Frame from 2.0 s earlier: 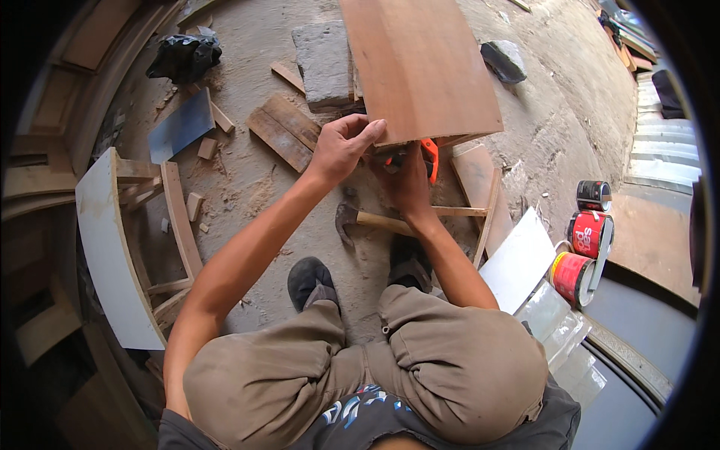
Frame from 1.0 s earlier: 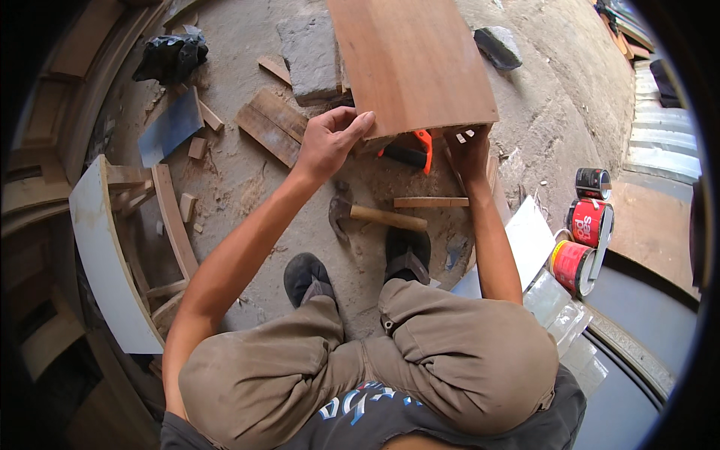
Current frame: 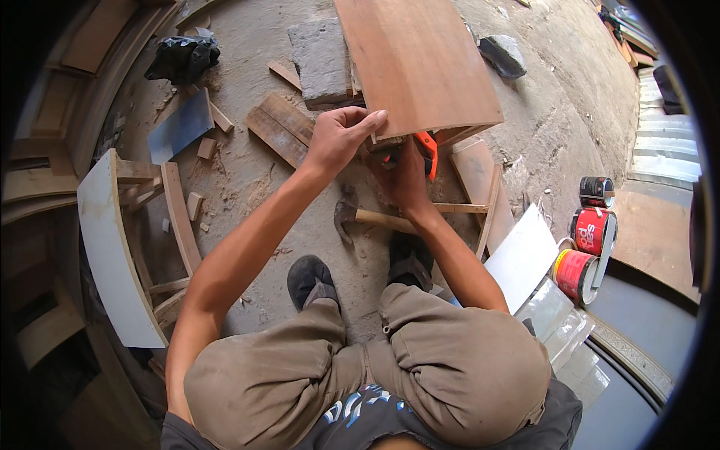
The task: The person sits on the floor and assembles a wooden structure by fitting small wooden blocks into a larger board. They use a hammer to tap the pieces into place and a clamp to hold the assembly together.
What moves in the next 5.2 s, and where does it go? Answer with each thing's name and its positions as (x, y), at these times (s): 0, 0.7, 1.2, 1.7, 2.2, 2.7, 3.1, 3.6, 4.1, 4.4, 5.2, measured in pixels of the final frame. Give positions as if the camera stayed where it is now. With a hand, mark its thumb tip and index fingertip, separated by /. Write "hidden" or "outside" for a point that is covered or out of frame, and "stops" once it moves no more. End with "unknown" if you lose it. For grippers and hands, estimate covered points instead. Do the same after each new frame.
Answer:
wooden block with pale cut end: (386, 144) (384, 145) (387, 143) (385, 145) (373, 137) (292, 123) (280, 120) (287, 117) (290, 123) (301, 145) (301, 159)
weathered brown wooden block: (274, 135) (274, 135) (274, 135) (274, 135) (274, 135) (270, 148) (272, 151) (280, 148) (275, 153) (264, 168) (268, 185)
left hand: (383, 115)/(382, 123) (378, 115)/(379, 122) (344, 97)/(372, 118) (340, 106)/(371, 125) (293, 145)/(256, 128) (315, 180)/(285, 131) (283, 150)/(267, 146) (290, 148)/(273, 145) (278, 144)/(280, 148) (264, 147)/(288, 137) (295, 162)/(274, 150)
right hand: (366, 160)/(390, 123) (402, 167)/(432, 141) (369, 167)/(402, 131) (369, 160)/(398, 128) (365, 159)/(388, 127) (313, 153)/(325, 118) (301, 149)/(310, 117) (306, 146)/(315, 108) (308, 153)/(317, 115) (315, 170)/(326, 149) (317, 179)/(328, 162)

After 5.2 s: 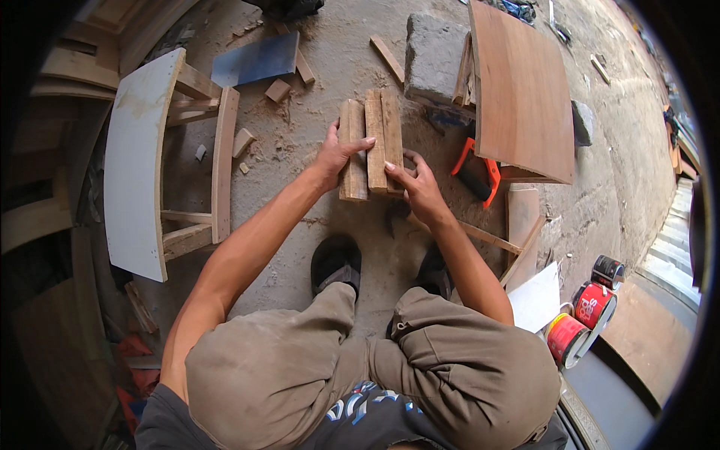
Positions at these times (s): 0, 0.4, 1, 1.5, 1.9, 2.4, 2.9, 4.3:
wooden block with pale cut end: (384, 139) (385, 138) (387, 139) (390, 142) (385, 136) (360, 134) (492, 215) (541, 167)
weathered brown wooden block: (353, 151) (352, 150) (355, 150) (356, 150) (353, 149) (335, 143) (363, 133) (413, 181)
left hand: (374, 140)/(350, 119) (374, 142)/(348, 117) (376, 145)/(351, 115) (377, 156)/(371, 127) (374, 139)/(374, 135) (358, 151)/(353, 121) (372, 156)/(365, 114) (496, 123)/(539, 120)
right hand: (390, 165)/(399, 153) (391, 165)/(398, 153) (391, 170)/(400, 152) (391, 180)/(403, 150) (391, 166)/(398, 150) (380, 155)/(405, 124) (480, 219)/(502, 209) (527, 174)/(548, 170)

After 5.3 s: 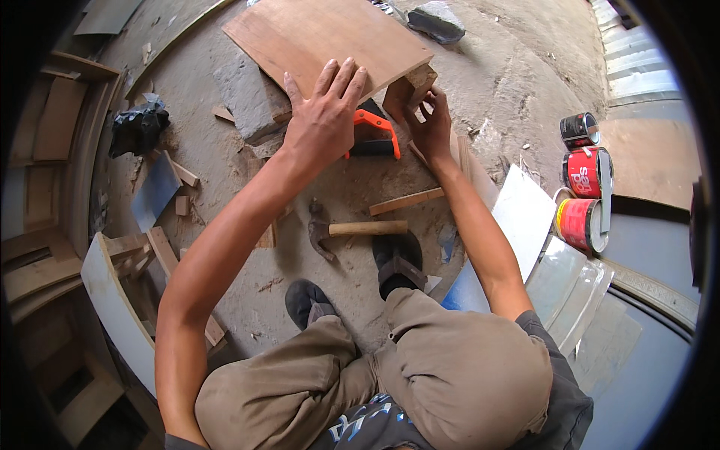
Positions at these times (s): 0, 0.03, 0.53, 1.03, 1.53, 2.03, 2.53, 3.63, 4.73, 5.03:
wooden block with pale cut end: (414, 89) (415, 89) (418, 82) (420, 89) (425, 97) (416, 88) (419, 88) (420, 87) (433, 124) (367, 200)
reddish plywood board with legs: (328, 39) (329, 39) (329, 35) (330, 41) (329, 48) (327, 48) (326, 47) (324, 50) (321, 50) (303, 45)
left hand: (338, 108)/(360, 69) (338, 107)/(360, 68) (346, 103)/(361, 65) (346, 113)/(347, 80) (299, 98)/(289, 101) (307, 104)/(313, 110) (309, 104)/(314, 111) (313, 104)/(319, 111) (313, 104)/(323, 114) (345, 215)/(355, 157)
right hand: (403, 108)/(425, 87) (403, 108)/(425, 87) (404, 104)/(427, 84) (412, 109)/(432, 91) (413, 109)/(435, 94) (407, 105)/(429, 86) (409, 107)/(427, 85) (400, 113)/(418, 98) (460, 134)/(426, 125) (392, 177)/(363, 196)

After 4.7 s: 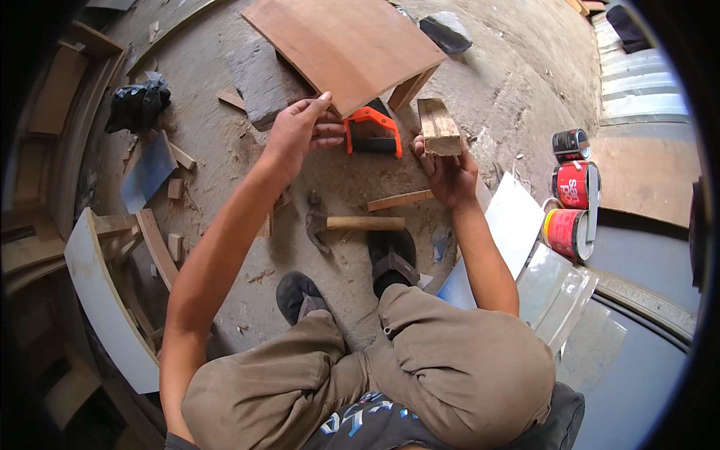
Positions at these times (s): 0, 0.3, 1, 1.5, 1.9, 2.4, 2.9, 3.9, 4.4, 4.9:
claw hammer with wooden handle: (352, 223) (352, 223) (347, 219) (366, 128) (354, 118) (372, 145) (331, 188) (320, 186) (337, 190) (370, 194)
wooden block with pale cut end: (438, 126) (367, 194) (260, 183) (278, 159) (279, 163) (294, 168) (293, 176) (295, 195) (297, 185) (285, 176)
left hand: (328, 94)/(335, 105) (347, 207)/(365, 148) (288, 188)/(263, 161) (305, 172)/(284, 142) (308, 176)/(287, 140) (321, 181)/(302, 147) (320, 188)/(304, 155) (319, 200)/(307, 171) (320, 196)/(308, 170) (302, 179)/(281, 150)
right hand: (462, 138)/(430, 127) (396, 173)/(366, 189) (370, 229)/(365, 211) (377, 188)/(377, 150) (382, 163)/(378, 145) (390, 195)/(389, 165) (362, 213)/(370, 202) (360, 205)/(372, 192) (371, 213)/(384, 193) (386, 205)/(391, 185)

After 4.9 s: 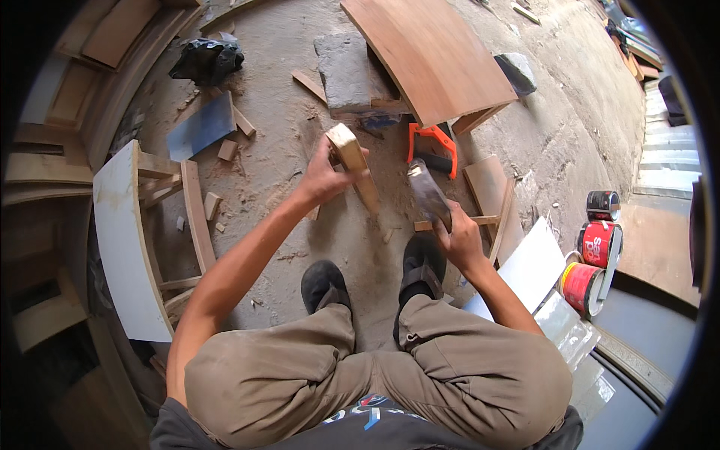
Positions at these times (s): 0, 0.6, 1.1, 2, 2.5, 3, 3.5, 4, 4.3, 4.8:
claw hammer with wooden handle: (433, 202) (424, 197) (412, 191) (412, 191) (412, 191) (412, 191) (395, 199) (400, 228) stops
orange-handled hand saw: (432, 148) (432, 148) (432, 148) (432, 148) (432, 148) (432, 148) (432, 148) (436, 144) (439, 144) (448, 166)
wooden block with pale cut end: (353, 165) (400, 152) (407, 141) (413, 135) stops
left hand: (365, 173)/(351, 141) (387, 178)/(396, 128) (430, 95)/(428, 104) (404, 95)/(404, 96) (403, 99)/(405, 105) (410, 101)/(409, 107) (409, 100)/(409, 107) (406, 99)/(407, 107) (407, 98)/(410, 103) (395, 102)/(404, 107)
right hand: (435, 219)/(443, 202) (378, 188)/(398, 147) (386, 164)/(417, 135) (392, 152)/(421, 126) (460, 136)/(497, 125) (465, 128)/(492, 114) (395, 194)/(407, 173) (415, 178)/(422, 154) (427, 173)/(423, 154) (457, 198)/(448, 180)

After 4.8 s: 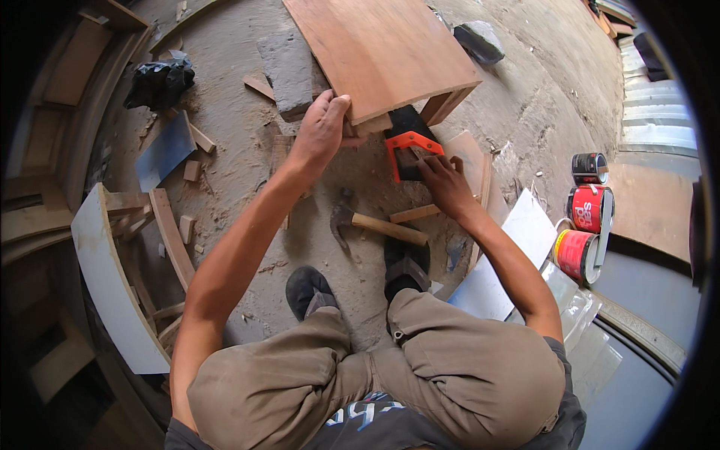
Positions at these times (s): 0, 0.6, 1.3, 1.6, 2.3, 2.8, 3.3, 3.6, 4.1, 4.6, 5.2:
wooden block with pale cut end: (371, 127) (381, 127) (379, 128) (360, 127) (352, 150) (382, 129) stops
left hand: (345, 95)/(357, 98) (359, 94)/(369, 99) (365, 98)/(373, 103) (361, 99)/(365, 106) (363, 91)/(368, 105) (364, 91)/(366, 108) (362, 98)/(363, 110) (363, 99)/(361, 109) (363, 100)/(362, 109) (363, 103)/(366, 111) (362, 102)/(368, 111)
right hand: (432, 181)/(420, 164) (440, 106)/(477, 96) (373, 158)/(401, 123) (357, 145)/(367, 113) (341, 163)/(372, 111) (363, 147)/(382, 109) (360, 146)/(381, 115) (361, 143)/(382, 115) (360, 136)/(376, 103) (362, 142)/(379, 112) (362, 141)/(380, 109)

